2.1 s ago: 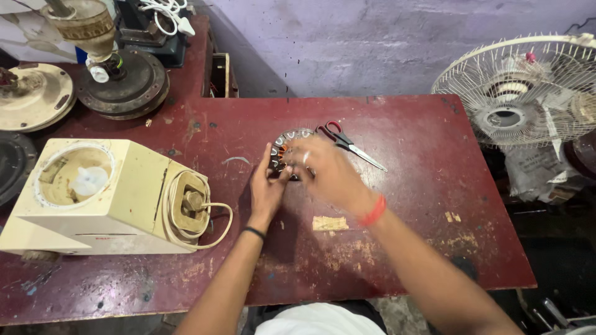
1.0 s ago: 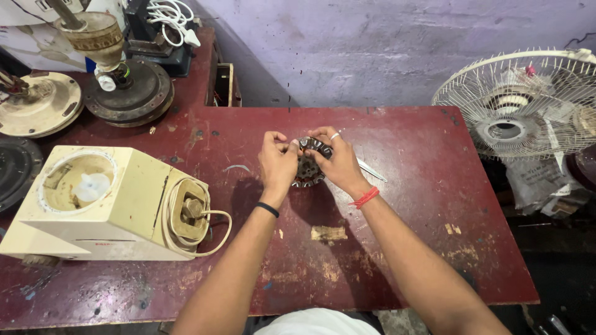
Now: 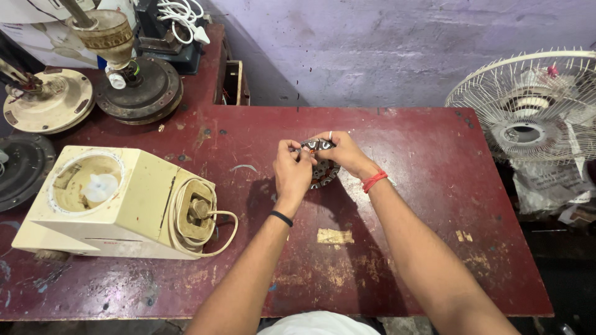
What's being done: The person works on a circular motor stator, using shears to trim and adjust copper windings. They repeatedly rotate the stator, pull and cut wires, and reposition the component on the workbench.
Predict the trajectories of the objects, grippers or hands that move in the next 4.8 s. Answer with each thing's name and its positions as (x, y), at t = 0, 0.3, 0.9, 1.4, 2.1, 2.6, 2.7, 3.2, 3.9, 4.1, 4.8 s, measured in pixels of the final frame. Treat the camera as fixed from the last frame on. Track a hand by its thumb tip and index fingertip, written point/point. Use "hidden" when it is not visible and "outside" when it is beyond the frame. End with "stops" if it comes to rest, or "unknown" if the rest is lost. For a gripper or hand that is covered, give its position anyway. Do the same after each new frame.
left hand: (304, 148)/(299, 147) (305, 152)/(299, 150) (307, 171)/(309, 168) (308, 171)/(315, 170) (289, 227)/(295, 226) (262, 292)/(270, 292) (253, 311)/(259, 313) unknown
right hand: (317, 154)/(308, 146) (315, 156)/(309, 149) (313, 160)/(311, 149) (315, 161)/(317, 149) stops

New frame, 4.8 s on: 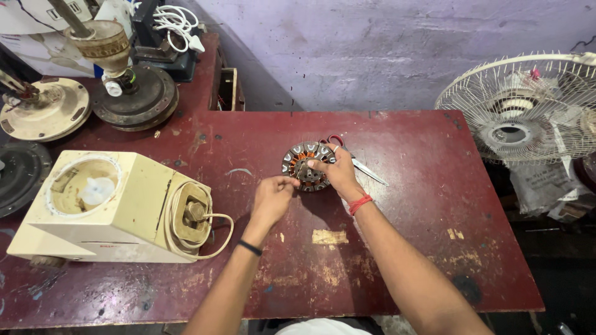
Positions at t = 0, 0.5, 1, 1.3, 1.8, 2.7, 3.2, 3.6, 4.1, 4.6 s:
left hand: (290, 184)/(297, 185) (265, 237)/(273, 234) (225, 296)/(234, 297) (226, 303)/(224, 289) (298, 197)/(298, 192) (301, 146)/(296, 148) (302, 147)/(298, 147) (303, 152)/(299, 153) (305, 161)/(304, 161) (304, 170)/(306, 167)
right hand: (309, 162)/(314, 149) (309, 163)/(313, 150) (310, 163)/(313, 150) (308, 163)/(312, 150) (306, 169)/(306, 158) (312, 156)/(319, 143) (315, 156)/(312, 144) (314, 158)/(309, 151) stops

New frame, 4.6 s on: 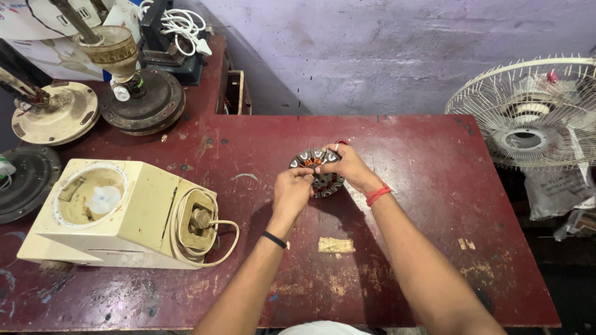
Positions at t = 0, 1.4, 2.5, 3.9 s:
left hand: (311, 176)/(313, 173) (287, 233)/(294, 231) (295, 199)/(288, 190) (309, 152)/(305, 152)
right hand: (318, 171)/(316, 157) (319, 171)/(320, 156) (316, 171)/(318, 156) (321, 165)/(325, 149)

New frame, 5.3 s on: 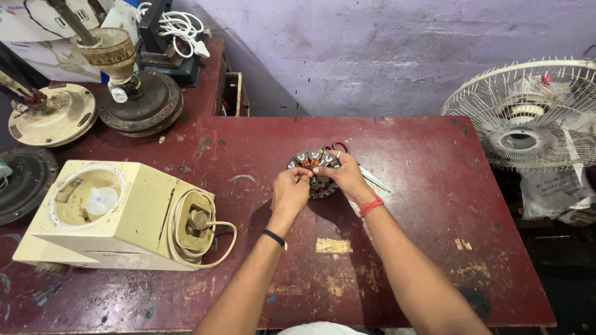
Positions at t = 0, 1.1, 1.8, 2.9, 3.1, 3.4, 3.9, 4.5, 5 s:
round motor stator with copper windings: (316, 173) (313, 174) (309, 176) (296, 188) (296, 186) (303, 185) (307, 192) (317, 191) (318, 192)
red and black handled scissors: (364, 171) (364, 171) (364, 171) (352, 165) (349, 160) (393, 136) (365, 156) (358, 146) (369, 151)
left hand: (305, 175)/(308, 176) (294, 222)/(300, 220) (290, 178)/(276, 163) (287, 182)/(298, 154) (289, 167)/(297, 156) (297, 160)/(311, 157) (302, 171)/(315, 161) (320, 183)/(326, 164) (318, 187)/(328, 166)
right hand: (316, 171)/(315, 159) (315, 170)/(315, 158) (306, 167)/(310, 161) (377, 186)/(376, 180) (370, 184)/(370, 182) (353, 164)/(352, 162) (325, 171)/(328, 166) (333, 172)/(333, 168) (334, 175)/(335, 171)

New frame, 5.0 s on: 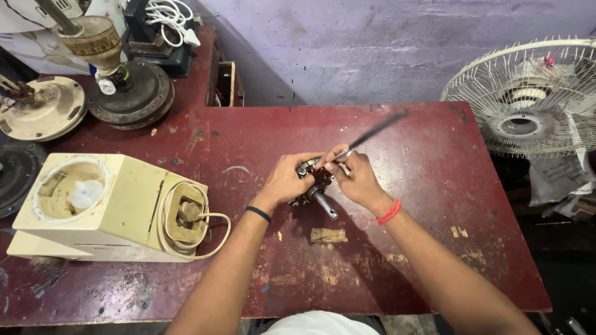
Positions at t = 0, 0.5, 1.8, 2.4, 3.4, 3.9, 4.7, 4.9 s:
round motor stator with copper windings: (311, 181) (310, 182) (311, 180) (324, 183) (324, 167) (321, 164) stops
red and black handled scissors: (362, 139) (344, 134) (405, 120) (380, 165) (365, 157) stops
left hand: (311, 177)/(322, 155) (308, 179)/(321, 156) (308, 182)/(319, 147) (335, 182)/(323, 151) (311, 162)/(315, 142) (315, 154)/(318, 138) (315, 153)/(317, 139) (311, 164)/(299, 141)
right hand: (327, 164)/(328, 160) (323, 164)/(321, 159) (359, 151)/(359, 149) (375, 185)/(377, 191) (336, 156)/(345, 140) (323, 152)/(327, 140) (324, 155)/(328, 140) (325, 161)/(333, 144)

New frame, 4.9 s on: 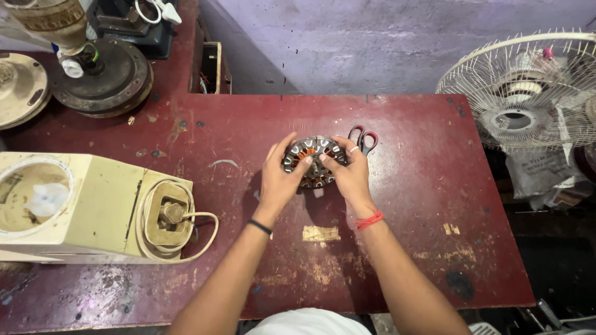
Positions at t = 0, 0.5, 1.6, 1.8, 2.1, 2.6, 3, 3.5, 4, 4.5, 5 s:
round motor stator with copper windings: (315, 162) (307, 165) (322, 166) (321, 166) (320, 166) (321, 164) stops
left hand: (307, 161)/(294, 135) (310, 208)/(317, 203) (310, 141)/(303, 142) (306, 138)/(299, 141) (303, 137)/(298, 138) (303, 149)/(297, 147) (317, 151)/(309, 152) (317, 153)/(318, 153) (316, 169)/(319, 171) (319, 161)/(320, 169) (319, 156)/(323, 167)
right hand: (322, 157)/(330, 138) (318, 166)/(311, 145) (326, 164)/(328, 145) (321, 165)/(321, 138) (320, 157)/(316, 137) (320, 155)/(313, 134) (321, 156)/(315, 137) (324, 154)/(318, 143) (327, 154)/(320, 143) (330, 153)/(322, 146) (329, 154)/(325, 148)

